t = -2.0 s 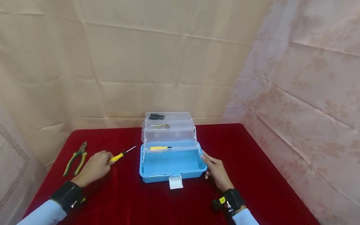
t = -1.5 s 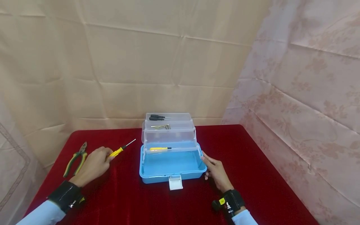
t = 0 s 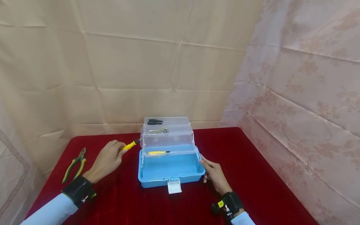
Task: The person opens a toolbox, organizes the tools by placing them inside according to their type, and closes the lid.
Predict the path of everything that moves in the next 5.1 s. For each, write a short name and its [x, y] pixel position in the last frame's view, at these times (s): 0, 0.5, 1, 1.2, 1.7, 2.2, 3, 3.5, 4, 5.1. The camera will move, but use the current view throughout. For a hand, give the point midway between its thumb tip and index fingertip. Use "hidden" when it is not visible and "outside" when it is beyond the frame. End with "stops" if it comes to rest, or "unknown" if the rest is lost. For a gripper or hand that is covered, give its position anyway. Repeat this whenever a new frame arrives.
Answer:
yellow-handled screwdriver: [133, 144] [140, 143] [148, 142] [152, 143] [158, 145] [161, 145] [163, 147] stops
green and yellow pliers: [77, 163] [77, 163] [77, 163] [77, 163] [77, 163] [77, 163] [77, 163] [77, 163] [77, 163] [85, 160]
left hand: [127, 151] [133, 149] [140, 147] [144, 147] [150, 145] [153, 146] [153, 148] [92, 164] [76, 174] [85, 171]

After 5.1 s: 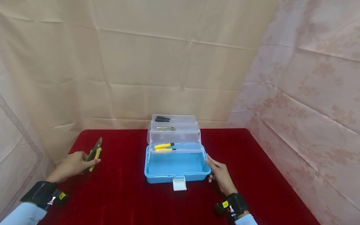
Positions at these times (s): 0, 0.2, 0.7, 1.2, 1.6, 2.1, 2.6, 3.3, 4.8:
green and yellow pliers: [95, 153] [102, 153] [111, 160] [112, 163] [108, 160] [112, 160] [116, 161] [125, 161] [150, 159]
left hand: [95, 163] [103, 160] [111, 162] [112, 161] [110, 162] [113, 166] [117, 165] [124, 166] [147, 165]

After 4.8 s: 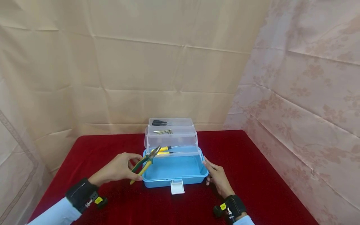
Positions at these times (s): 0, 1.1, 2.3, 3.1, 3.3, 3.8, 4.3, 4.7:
green and yellow pliers: [146, 162] [160, 162] [169, 165] [171, 171] [171, 171] [171, 174] stops
left hand: [144, 168] [158, 168] [165, 171] [165, 172] [165, 173] [164, 174] [156, 151] [142, 142]

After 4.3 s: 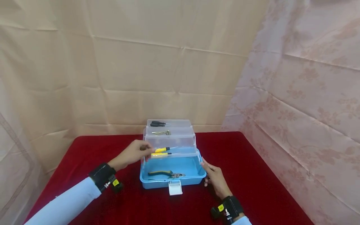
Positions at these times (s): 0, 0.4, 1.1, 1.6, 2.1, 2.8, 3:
left hand: [154, 152] [140, 143] [144, 135] [148, 135] [144, 136] [146, 140] unknown

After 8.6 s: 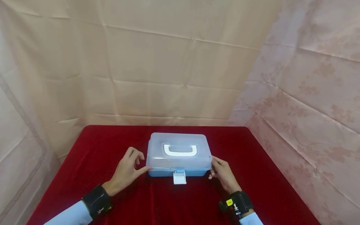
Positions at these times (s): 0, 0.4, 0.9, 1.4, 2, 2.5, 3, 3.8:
left hand: [151, 166] [174, 179] [181, 188] [184, 178] [183, 173] stops

